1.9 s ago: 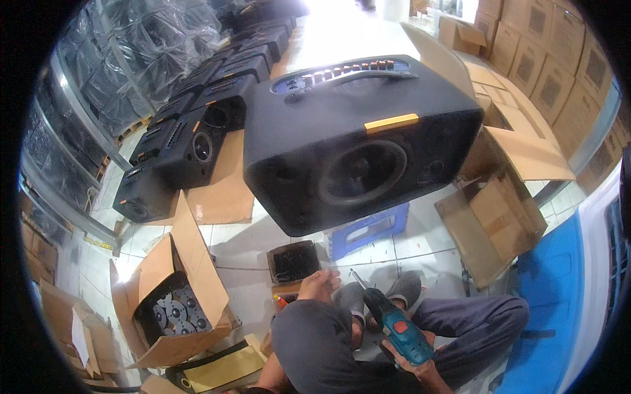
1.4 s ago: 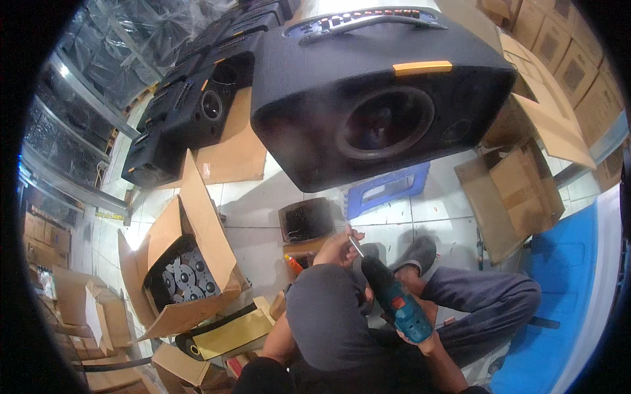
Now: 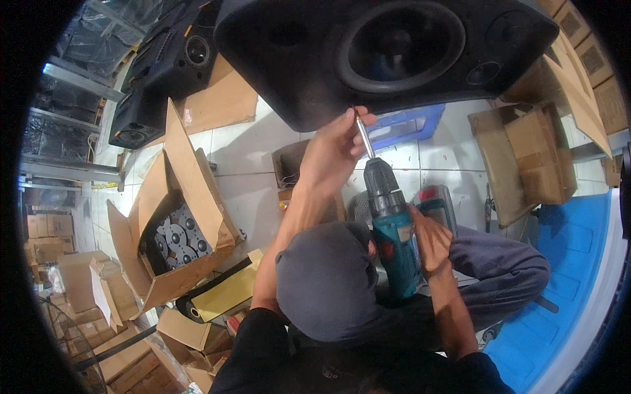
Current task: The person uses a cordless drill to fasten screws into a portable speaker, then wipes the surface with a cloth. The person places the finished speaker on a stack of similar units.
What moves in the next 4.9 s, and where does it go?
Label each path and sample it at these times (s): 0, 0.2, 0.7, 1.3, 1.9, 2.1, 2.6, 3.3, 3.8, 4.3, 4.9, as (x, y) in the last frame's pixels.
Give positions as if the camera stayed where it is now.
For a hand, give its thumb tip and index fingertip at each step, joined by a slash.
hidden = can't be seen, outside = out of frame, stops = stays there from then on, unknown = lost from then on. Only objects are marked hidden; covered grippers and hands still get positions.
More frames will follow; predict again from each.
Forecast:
teal cordless drill: (394, 231) (395, 222) (394, 218) (396, 213) (399, 210) (396, 205) (396, 203) (391, 198) (441, 247) hidden (527, 197)
left hand: (347, 111)/(361, 115) (350, 98)/(365, 101) (349, 97)/(365, 101) (283, 80)/(264, 83) (281, 85)/(272, 95) (281, 86)/(272, 93) (282, 86)/(274, 92) (283, 82)/(274, 88) (275, 81)/(264, 94) (271, 76)/(269, 88) (307, 189)/(312, 185)
right hand: (395, 234)/(412, 208) (391, 227)/(405, 200) (390, 222)/(400, 196) (401, 210)/(408, 187) (397, 211)/(409, 186) (397, 204)/(408, 182) (403, 200)/(410, 178) (408, 190)/(409, 169) (454, 241)/(460, 223) unknown

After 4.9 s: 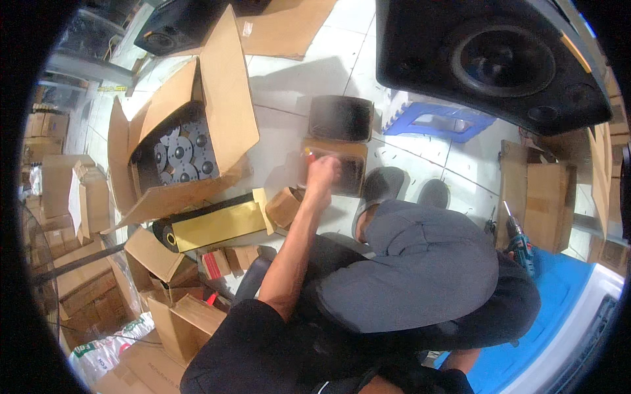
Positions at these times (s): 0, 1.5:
teal cordless drill: (520, 246) (483, 239)
left hand: (333, 157)/(337, 154) (379, 144)/(383, 145)
right hand: (514, 261)/(513, 261) (462, 239)/(467, 231)

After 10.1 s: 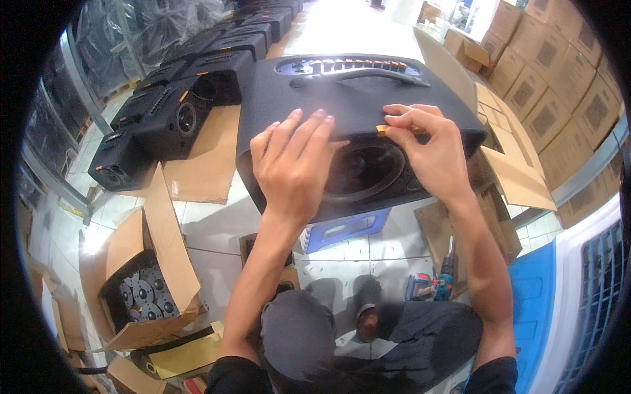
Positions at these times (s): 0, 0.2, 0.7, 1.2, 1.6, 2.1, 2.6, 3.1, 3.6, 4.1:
left hand: (331, 143)/(328, 120) (331, 142)/(328, 119) (329, 140)/(324, 118) (325, 140)/(320, 119) (319, 139)/(316, 115) (311, 136)/(310, 112) (319, 141)/(317, 117) (311, 138)/(310, 113) unknown
right hand: (388, 131)/(389, 118) (392, 131)/(392, 118) (398, 131)/(401, 114) (422, 130)/(430, 110) (435, 128)/(433, 109) (454, 127)/(458, 113) (456, 128)/(459, 113) (454, 128)/(458, 113) (451, 129)/(456, 113) (448, 128)/(455, 114)

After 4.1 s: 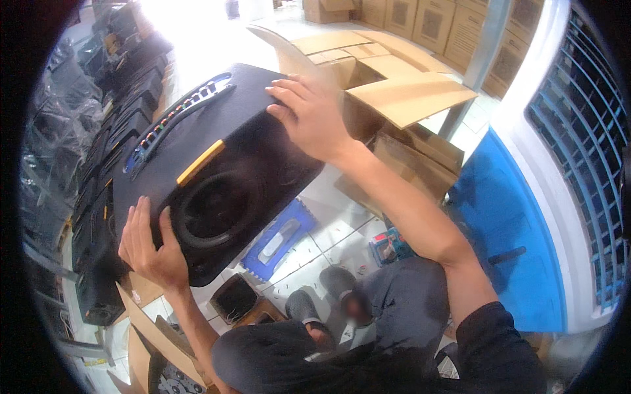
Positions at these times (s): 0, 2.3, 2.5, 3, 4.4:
left hand: (161, 213)/(143, 198) (184, 208)/(162, 194) (184, 207)/(161, 192) (185, 207)/(162, 192) (172, 213)/(152, 198)
right hand: (273, 110)/(272, 92) (297, 103)/(292, 80) (295, 105)/(289, 81) (297, 104)/(292, 80) (283, 114)/(280, 88)

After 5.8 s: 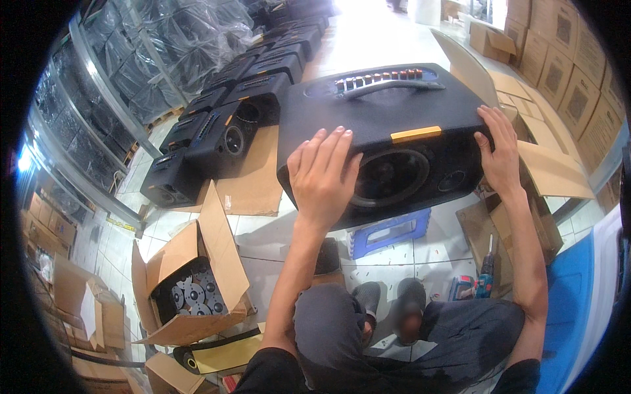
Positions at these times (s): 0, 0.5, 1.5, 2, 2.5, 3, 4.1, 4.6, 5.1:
left hand: (353, 157)/(348, 133) (348, 155)/(344, 132) (345, 153)/(340, 129) (347, 153)/(341, 127) (344, 155)/(344, 129) (318, 202)/(312, 177) outside (412, 298)/(402, 292) (411, 141)/(411, 125)

